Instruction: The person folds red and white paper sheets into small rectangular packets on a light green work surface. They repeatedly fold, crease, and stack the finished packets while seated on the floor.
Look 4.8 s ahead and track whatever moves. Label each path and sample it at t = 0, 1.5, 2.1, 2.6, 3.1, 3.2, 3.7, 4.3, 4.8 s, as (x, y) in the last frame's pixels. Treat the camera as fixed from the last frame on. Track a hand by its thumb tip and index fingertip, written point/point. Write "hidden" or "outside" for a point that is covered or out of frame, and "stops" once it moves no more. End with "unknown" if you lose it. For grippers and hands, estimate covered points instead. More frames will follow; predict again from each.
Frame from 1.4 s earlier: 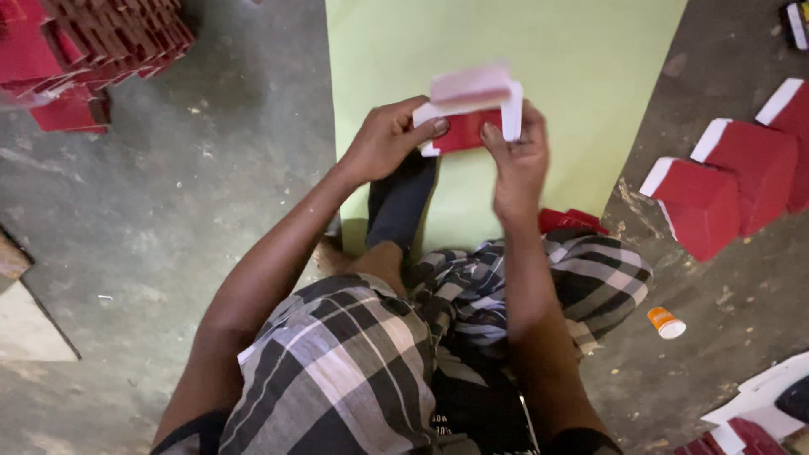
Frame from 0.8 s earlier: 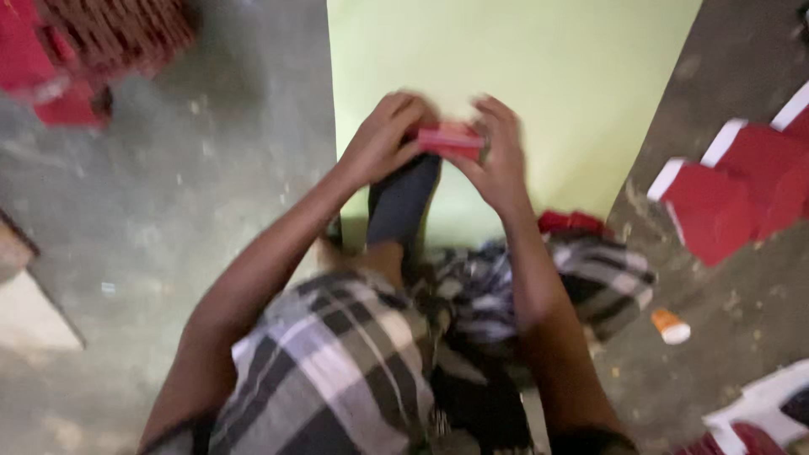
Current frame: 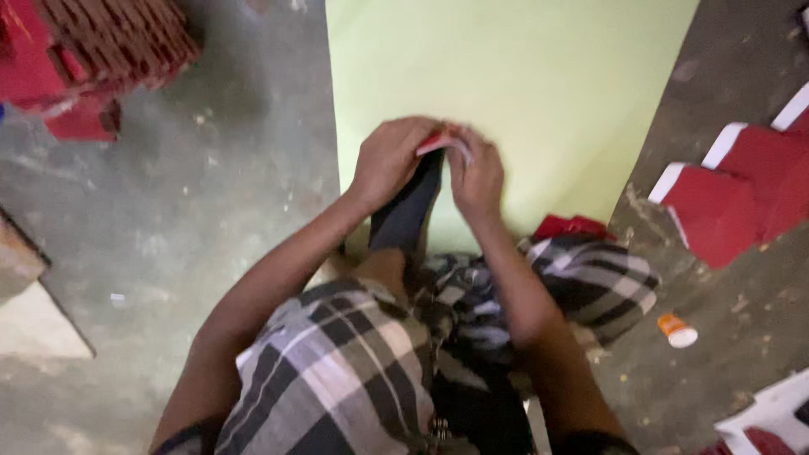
stack of red and white paper packet blanks: (444, 142) (448, 107) (448, 121) (452, 102) (456, 131) (462, 125) (446, 112) (460, 124) (462, 116)
left hand: (426, 145)/(435, 129) (435, 119)/(435, 104) (441, 148)/(438, 120) (434, 120)/(429, 98) (430, 126)/(432, 102) (441, 138)/(453, 119) (444, 138)/(431, 111) (451, 137)/(449, 122) (448, 152)/(463, 121)
right hand: (447, 144)/(457, 125) (467, 133)/(481, 110) (491, 121)/(478, 121) (472, 122)/(472, 121) (471, 142)/(469, 157) (460, 157)/(462, 181) (435, 177)/(441, 171) (438, 174)/(456, 176) (458, 158)/(459, 178)

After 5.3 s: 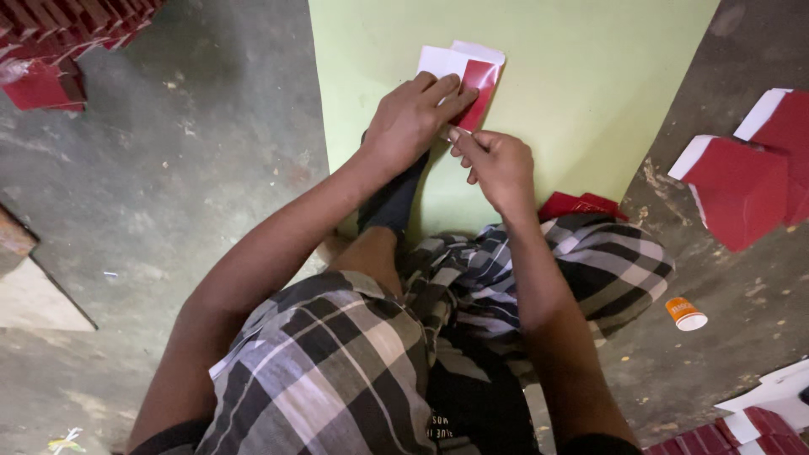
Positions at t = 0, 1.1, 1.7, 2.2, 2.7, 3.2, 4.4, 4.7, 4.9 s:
stack of red and white paper packet blanks: (468, 82) (449, 77) (447, 82) stops
left hand: (447, 123)/(471, 88) (431, 95)/(400, 30) (427, 106)/(409, 51) (424, 103)/(399, 49) (423, 101)/(403, 46) (429, 102)/(427, 71) (436, 97)/(438, 62) (434, 93)/(433, 63) (437, 91)/(439, 54)
right hand: (453, 132)/(455, 155) (443, 146)/(442, 135) (441, 149)/(442, 139) (442, 152)/(445, 142) (438, 148)/(442, 135) (440, 150)/(443, 141) (442, 151)/(439, 138) stops

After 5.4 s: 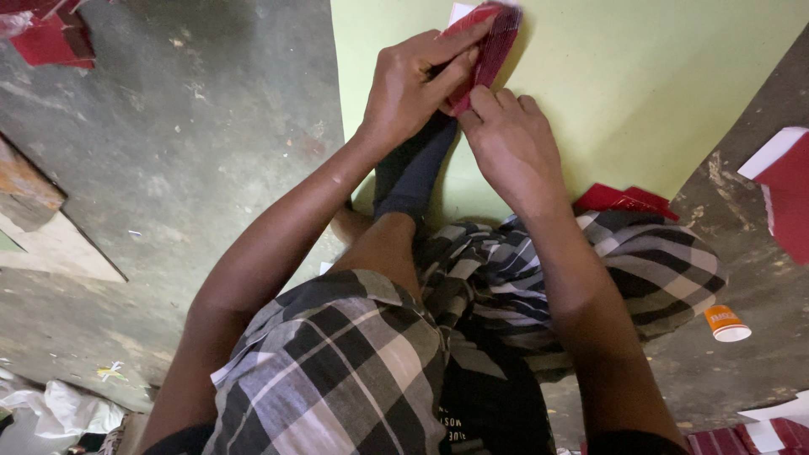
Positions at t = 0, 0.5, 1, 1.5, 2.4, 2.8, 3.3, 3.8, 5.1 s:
right hand: (475, 128)/(472, 117) (474, 127)/(472, 115) (473, 128)/(469, 116) (471, 129)/(467, 117) (470, 127)/(464, 115) (472, 129)/(466, 116) (470, 132)/(466, 120) (472, 134)/(468, 123) (513, 89)/(545, 61)

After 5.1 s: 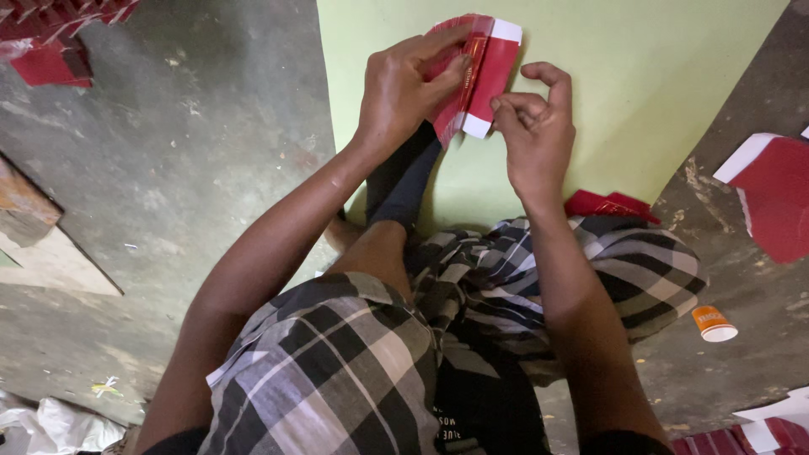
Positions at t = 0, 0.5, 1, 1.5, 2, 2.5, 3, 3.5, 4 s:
stack of red and white paper packet blanks: (475, 76) (467, 69) (475, 77) (487, 72) (491, 78) (461, 98) (460, 99) (488, 98) (478, 66)
left hand: (466, 62)/(466, 23) (477, 65)/(463, 34) (457, 70)/(455, 11) (462, 76)/(445, 1) (464, 78)/(485, 48) (445, 92)/(459, 61) (442, 104)/(457, 74) (460, 96)/(467, 80) (459, 50)/(463, 40)
right hand: (497, 99)/(525, 73) (475, 97)/(511, 72) (498, 85)/(500, 72) (515, 86)/(521, 69) (518, 82)/(534, 52) (476, 103)/(489, 60) (474, 104)/(477, 74) (487, 97)/(488, 63) (499, 81)/(497, 63)

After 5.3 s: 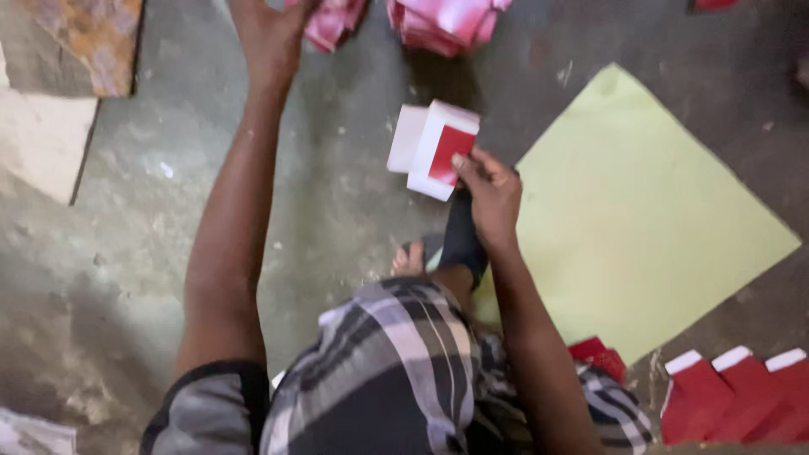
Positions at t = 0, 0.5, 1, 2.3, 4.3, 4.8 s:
stack of red and white paper packet blanks: (434, 148) (368, 107) (327, 21) (339, 50) stops
right hand: (456, 159)/(459, 144) (402, 117)/(404, 102) (349, 24)/(352, 13) (428, 156)/(423, 149) unknown

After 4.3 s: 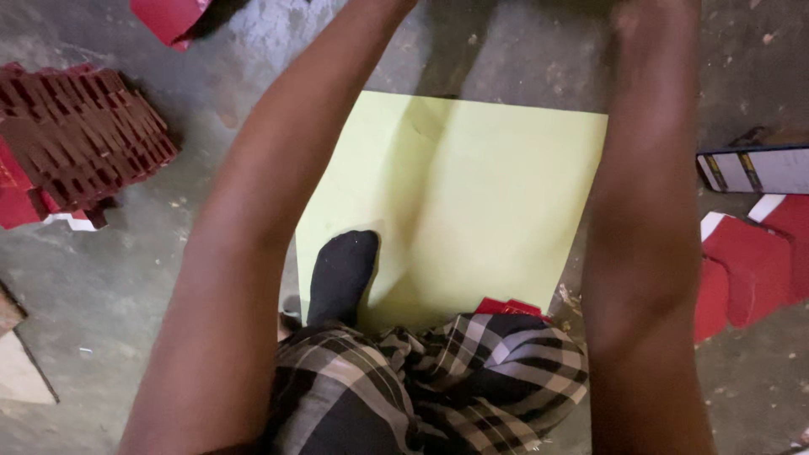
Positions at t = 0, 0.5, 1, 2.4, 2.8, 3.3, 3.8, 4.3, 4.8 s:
stack of red and white paper packet blanks: hidden hidden (574, 76) (406, 217) (402, 219) (397, 227) (399, 220) (415, 213) (414, 208)

